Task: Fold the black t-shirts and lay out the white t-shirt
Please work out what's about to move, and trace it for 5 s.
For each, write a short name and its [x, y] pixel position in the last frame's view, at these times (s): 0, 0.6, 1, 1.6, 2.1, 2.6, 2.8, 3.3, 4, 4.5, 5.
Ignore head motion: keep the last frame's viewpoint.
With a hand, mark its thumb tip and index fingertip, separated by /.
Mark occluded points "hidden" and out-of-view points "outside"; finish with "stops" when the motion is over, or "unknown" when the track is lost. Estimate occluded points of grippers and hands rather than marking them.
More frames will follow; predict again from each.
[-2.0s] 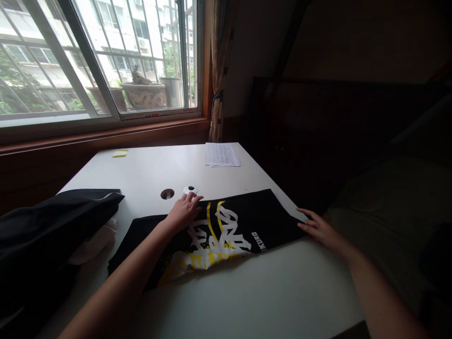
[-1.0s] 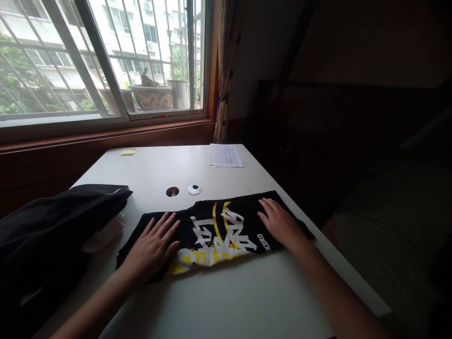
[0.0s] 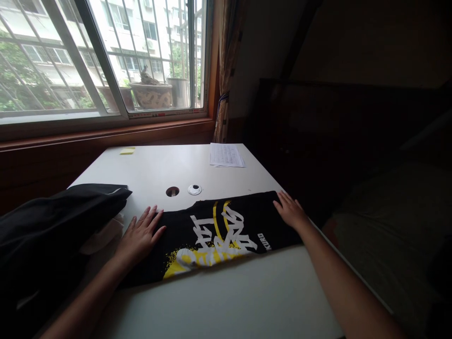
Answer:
black t-shirt with white and yellow print: [214, 233] [214, 233] [214, 233] [214, 235] [217, 237] [216, 239] [216, 241] [216, 238] [216, 236] [216, 237] [224, 230]
right hand: [276, 202]/[277, 193] [230, 218]/[229, 199] [169, 293]/[163, 255] [207, 286]/[195, 257] [215, 270]/[214, 269] [217, 276]/[215, 278] [218, 279]/[217, 281] [215, 264]/[208, 242] [279, 222]/[283, 215] [291, 224]/[300, 224] [307, 219]/[313, 217]

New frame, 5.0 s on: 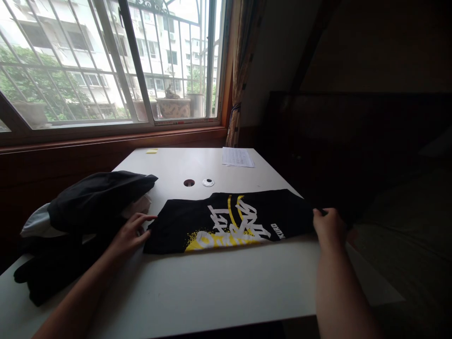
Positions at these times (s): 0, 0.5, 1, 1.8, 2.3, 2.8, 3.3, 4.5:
black t-shirt with white and yellow print: [234, 221] [228, 220] [202, 217] [199, 225] [229, 232] [229, 226] [230, 227] [227, 240]
left hand: [152, 229]/[157, 218] [154, 226]/[158, 218] [151, 226]/[157, 220] [158, 233]/[162, 223] [171, 233]/[176, 231] [198, 211]/[198, 207] [201, 205]/[204, 201] [239, 192]/[238, 192]
right hand: [314, 210]/[321, 209] [293, 192]/[299, 191] [175, 204]/[175, 196] [232, 216]/[234, 201] [239, 214]/[238, 213] [224, 277]/[219, 260] [238, 256]/[231, 254] [253, 205]/[253, 201]

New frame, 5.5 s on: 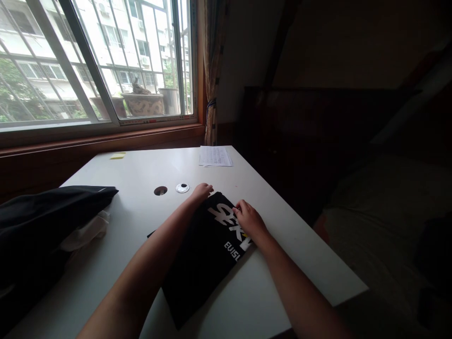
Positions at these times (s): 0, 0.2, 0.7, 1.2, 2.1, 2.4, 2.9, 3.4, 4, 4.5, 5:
black t-shirt with white and yellow print: [203, 254] [203, 253] [205, 252] [206, 251] [208, 252] [208, 244] [202, 246] [186, 245] [174, 247] [173, 244] [169, 242]
left hand: [217, 190]/[214, 191] [227, 195]/[218, 200] [216, 187]/[217, 188] [229, 208]/[232, 197] [195, 208]/[202, 200] [208, 311]/[222, 273] [166, 291]/[192, 279] [120, 260]/[151, 251] [120, 255]/[128, 240] [123, 253]/[142, 244] [141, 221]/[146, 212]
right hand: [236, 209]/[236, 210] [236, 208]/[237, 211] [239, 208]/[239, 207] [244, 211]/[246, 210] [244, 210]/[248, 210] [243, 215]/[250, 222] [244, 212]/[243, 210] [238, 241]/[227, 232] [217, 229]/[216, 228] [218, 225]/[215, 214] [210, 239]/[210, 239]

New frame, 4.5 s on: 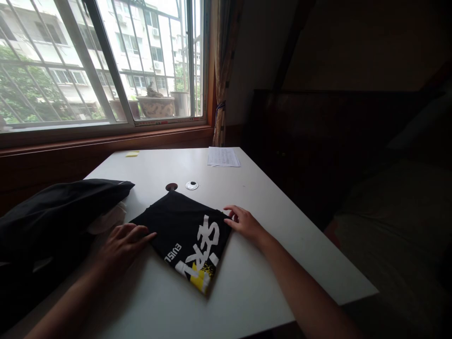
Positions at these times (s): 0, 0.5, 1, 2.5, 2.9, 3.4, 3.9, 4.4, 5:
black t-shirt with white and yellow print: [184, 235] [179, 234] [181, 227] [176, 225] stops
left hand: [139, 240]/[156, 233] [154, 213]/[158, 206] [172, 219]/[174, 213] [190, 261]/[191, 262] [191, 259]/[192, 259] [190, 260]/[190, 261] [190, 258]/[190, 261] [193, 265]/[189, 270] [192, 260]/[188, 265]
right hand: [226, 220]/[223, 210] [218, 232]/[218, 233] [212, 247]/[210, 234] [217, 254]/[217, 254] [214, 258]/[213, 256] [212, 258]/[210, 256] [210, 259]/[210, 257] [218, 260]/[217, 258] [214, 263]/[215, 260]

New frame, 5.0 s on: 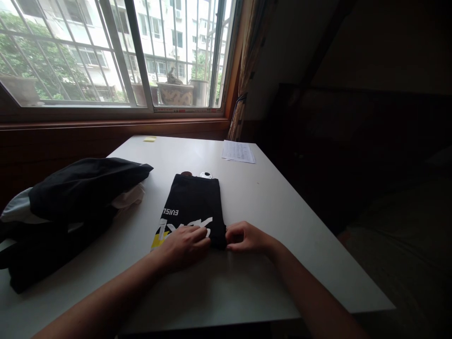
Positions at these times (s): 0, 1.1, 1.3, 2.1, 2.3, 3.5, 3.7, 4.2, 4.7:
black t-shirt with white and yellow print: [193, 212] [193, 216] [193, 216] [195, 217] [202, 218] [200, 208] [199, 208] [204, 203] [204, 203]
left hand: [206, 245]/[202, 249] [227, 309]/[243, 282] [224, 308]/[241, 295] [183, 216]/[188, 209] [189, 220]/[195, 214] [183, 210]/[183, 211] [181, 209]/[182, 208] [179, 207]/[179, 206] [178, 204]/[175, 209]
right hand: [228, 251]/[228, 249] [228, 222]/[226, 220] [226, 224]/[222, 214] [223, 231]/[223, 228] [233, 223]/[232, 222] [233, 254]/[222, 224] [226, 256]/[218, 228] [240, 215]/[242, 210] [243, 214]/[248, 210]

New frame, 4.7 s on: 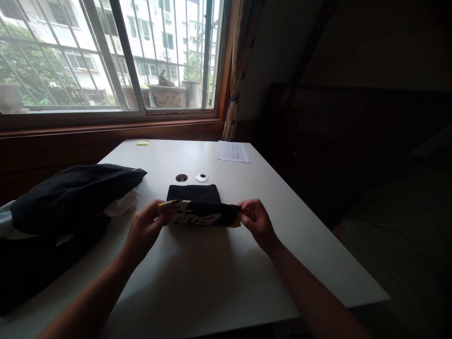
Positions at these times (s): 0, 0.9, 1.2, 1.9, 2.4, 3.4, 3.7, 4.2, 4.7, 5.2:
black t-shirt with white and yellow print: [199, 206] [199, 208] [198, 208] [199, 208] [199, 208] [200, 207] [201, 229] [196, 237] [197, 236] [211, 235]
left hand: [173, 210]/[170, 215] [174, 212]/[171, 218] [175, 211]/[171, 218] [174, 211]/[170, 217] [175, 211]/[171, 218] [171, 212]/[170, 214] [177, 249]/[184, 256] [183, 232]/[191, 225] [173, 219]/[176, 208] [175, 218]/[177, 211]
right hand: [239, 215]/[244, 211] [240, 212]/[240, 213] [237, 214]/[238, 216] [242, 215]/[244, 217] [238, 217]/[239, 210] [245, 211]/[248, 211] [254, 226]/[254, 231] [228, 262]/[225, 250] [223, 235]/[219, 215] [239, 224]/[234, 208]

